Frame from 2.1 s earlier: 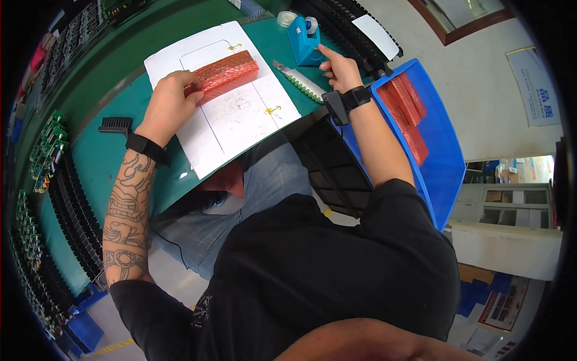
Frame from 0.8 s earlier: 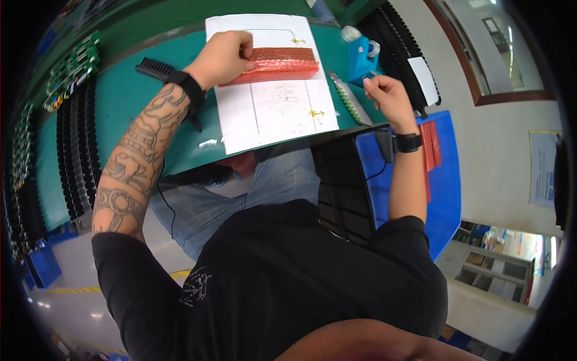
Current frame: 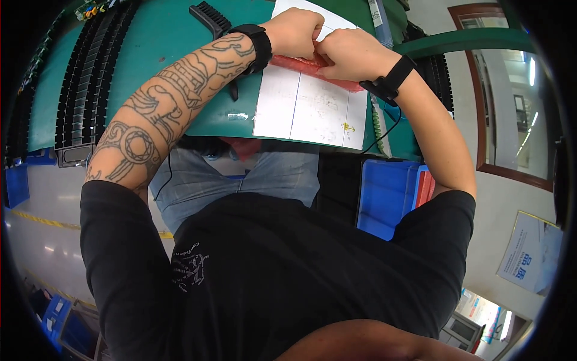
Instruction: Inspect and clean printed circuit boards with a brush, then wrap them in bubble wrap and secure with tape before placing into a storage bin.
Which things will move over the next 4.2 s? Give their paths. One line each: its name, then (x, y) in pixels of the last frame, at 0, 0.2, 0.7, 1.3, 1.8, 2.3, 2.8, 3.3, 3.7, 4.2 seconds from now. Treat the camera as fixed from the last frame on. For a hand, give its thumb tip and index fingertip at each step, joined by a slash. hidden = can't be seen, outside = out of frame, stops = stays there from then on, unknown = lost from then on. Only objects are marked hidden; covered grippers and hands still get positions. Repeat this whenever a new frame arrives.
red bubble-wrapped package: (314, 70) (316, 71) (325, 71) (326, 69) (332, 65) (364, 87) (425, 202) (419, 184) (420, 184) hidden
left hand: (308, 55)/(308, 39) (311, 61)/(309, 45) (313, 70)/(315, 45) (310, 70)/(319, 44) (312, 71)/(319, 45) (352, 102)/(369, 76) (354, 81)/(388, 43) (229, 75)/(238, 36) (196, 91)/(203, 53) (152, 174)/(154, 166)
right hand: (325, 70)/(332, 61) (326, 69)/(336, 61) (329, 66)/(336, 59) (329, 61)/(334, 53) (331, 55)/(336, 51) (371, 114)/(379, 93) (418, 214)/(427, 212) (405, 191)/(418, 192) (406, 195)/(416, 194) (395, 197)/(387, 189)

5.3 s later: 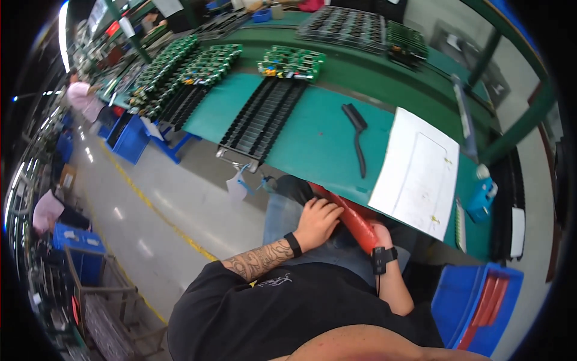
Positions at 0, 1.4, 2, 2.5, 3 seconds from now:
red bubble wrap sheet: (354, 221) (440, 237) (424, 170) (458, 181) (424, 309)
left hand: (333, 226)/(343, 206) (430, 230)/(424, 225) (403, 182)/(401, 160) (393, 212)/(400, 205) (378, 223)/(376, 219)
right hand: (365, 213)/(357, 212) (470, 253)/(478, 237) (458, 131)/(454, 135) (511, 180)/(503, 171) (481, 344)/(480, 344)

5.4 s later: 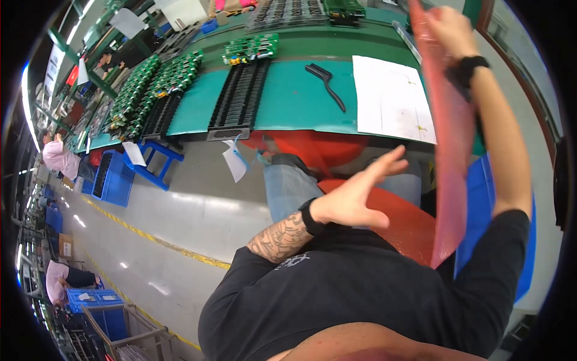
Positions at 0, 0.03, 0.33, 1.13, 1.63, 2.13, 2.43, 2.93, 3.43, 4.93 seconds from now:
red bubble wrap sheet: (449, 144) (437, 145) (412, 137) (393, 118) (393, 114) (388, 94) (387, 119) stops
green printed circuit board: (249, 55) (249, 55) (249, 55) (249, 55) (249, 55) (249, 55) (252, 52) (245, 45) (374, 75) (366, 96)
left hand: (383, 211)/(391, 152) (393, 215)/(401, 156) (405, 201)/(406, 177) (353, 199)/(357, 192) (387, 138)/(390, 116) (386, 140)/(385, 113) (385, 142)/(388, 116) (388, 142)/(391, 118) (383, 144)/(385, 131) (328, 68)/(376, 70)
right hand: (429, 12)/(437, 13) (419, 16)/(427, 18) (402, 29)/(404, 31) (397, 53)/(402, 56) (398, 71)/(407, 66) (392, 91)/(386, 89) (265, 48)/(265, 42) (267, 39)/(263, 35) (415, 72)/(408, 63) (404, 133)/(401, 115)

